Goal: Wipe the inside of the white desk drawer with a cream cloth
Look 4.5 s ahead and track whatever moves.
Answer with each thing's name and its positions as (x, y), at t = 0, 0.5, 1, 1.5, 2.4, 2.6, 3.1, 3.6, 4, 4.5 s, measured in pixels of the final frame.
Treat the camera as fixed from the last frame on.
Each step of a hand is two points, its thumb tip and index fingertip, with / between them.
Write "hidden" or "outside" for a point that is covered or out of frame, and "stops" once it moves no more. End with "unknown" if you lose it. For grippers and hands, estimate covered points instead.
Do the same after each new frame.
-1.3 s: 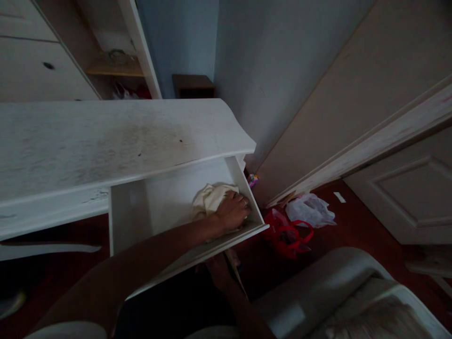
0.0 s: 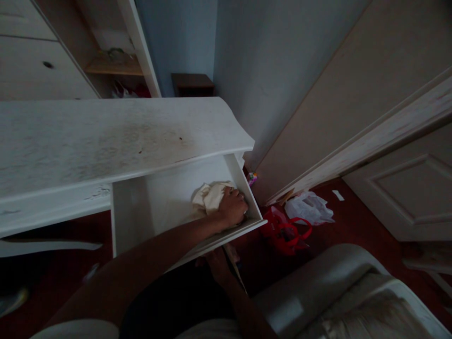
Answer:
cream cloth: (213, 200) (213, 199) (213, 199) (213, 199) (176, 228) (176, 226) (207, 213) (218, 185) (188, 188) (174, 184)
white desk drawer: (184, 212) (183, 211) (183, 211) (183, 211) (193, 212) stops
left hand: (242, 211)/(242, 211) (244, 213)/(242, 214) (244, 208)/(243, 210) (244, 209)/(242, 209) (169, 249)/(188, 214) (161, 247)/(185, 215) (207, 230)/(212, 203) (219, 190)/(221, 171) (180, 187)/(185, 172) (158, 186)/(159, 178)

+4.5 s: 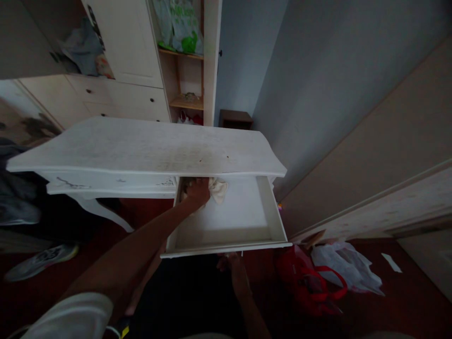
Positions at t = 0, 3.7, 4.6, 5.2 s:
cream cloth: (212, 190) (195, 147) stops
white desk drawer: (226, 217) (225, 215) (224, 198) (222, 184)
left hand: (204, 188)/(205, 182) (165, 149)/(162, 149) (165, 155)/(166, 155) (164, 155)/(166, 156)
right hand: (233, 252)/(219, 256) (236, 252)/(226, 257) (234, 214)/(225, 219) (228, 181)/(221, 187)

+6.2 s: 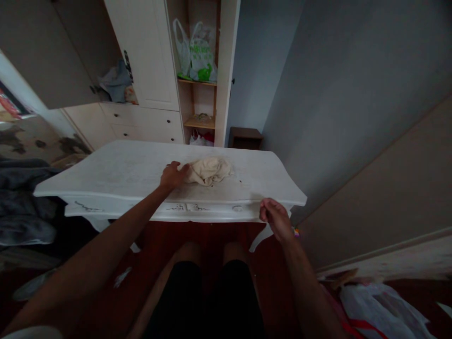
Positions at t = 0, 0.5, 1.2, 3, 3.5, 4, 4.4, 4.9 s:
cream cloth: (208, 171) (209, 171) (184, 219) hidden (257, 224) (197, 217) (223, 222) (272, 228)
right hand: (265, 200)/(260, 207) (277, 169)/(276, 178) (278, 170)/(277, 179) stops

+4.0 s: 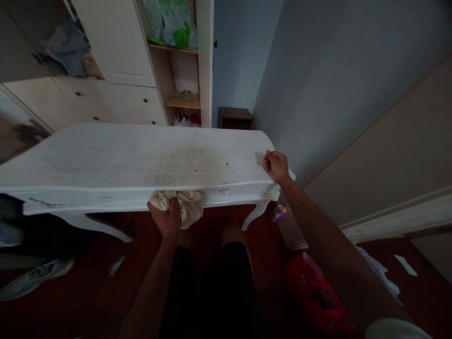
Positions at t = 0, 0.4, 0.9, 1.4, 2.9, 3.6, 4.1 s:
cream cloth: (182, 204) (210, 207) (260, 208) (279, 207) (182, 205) (169, 203) (200, 153)
left hand: (173, 200)/(160, 196) (206, 206)/(198, 200) (257, 197)/(251, 195) (274, 193)/(271, 194) (183, 202)/(176, 198) (163, 197)/(165, 192) (201, 159)/(203, 144)

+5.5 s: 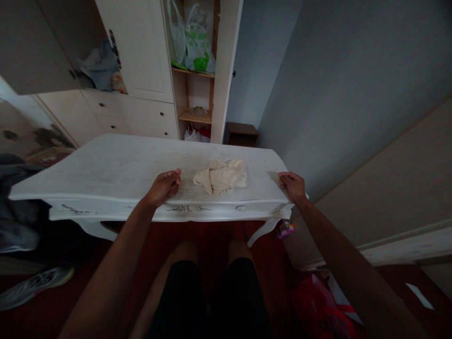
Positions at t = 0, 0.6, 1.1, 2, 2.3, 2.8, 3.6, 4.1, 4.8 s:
white desk drawer: (239, 209) (239, 209) (239, 209) (239, 209) (239, 209) (239, 209) (239, 209) (239, 210) (244, 236)
left hand: (182, 171)/(178, 183) (188, 181)/(189, 179) (186, 181)/(186, 176) (179, 172)/(186, 188) (189, 184)/(182, 174) (188, 178)/(187, 175) (235, 210)/(239, 214) (240, 210)/(244, 213) (251, 265)/(253, 271)

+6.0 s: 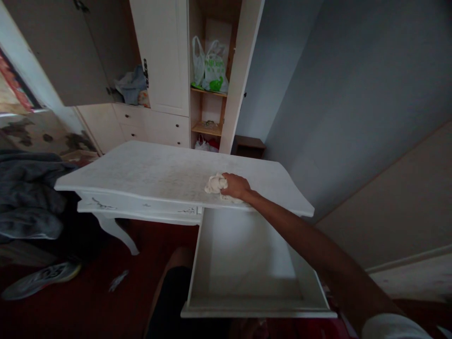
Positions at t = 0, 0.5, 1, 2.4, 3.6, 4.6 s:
cream cloth: (219, 186) (242, 240) hidden (213, 285) (209, 273) (277, 285)
right hand: (222, 192)/(221, 179) (245, 244)/(242, 224) unknown

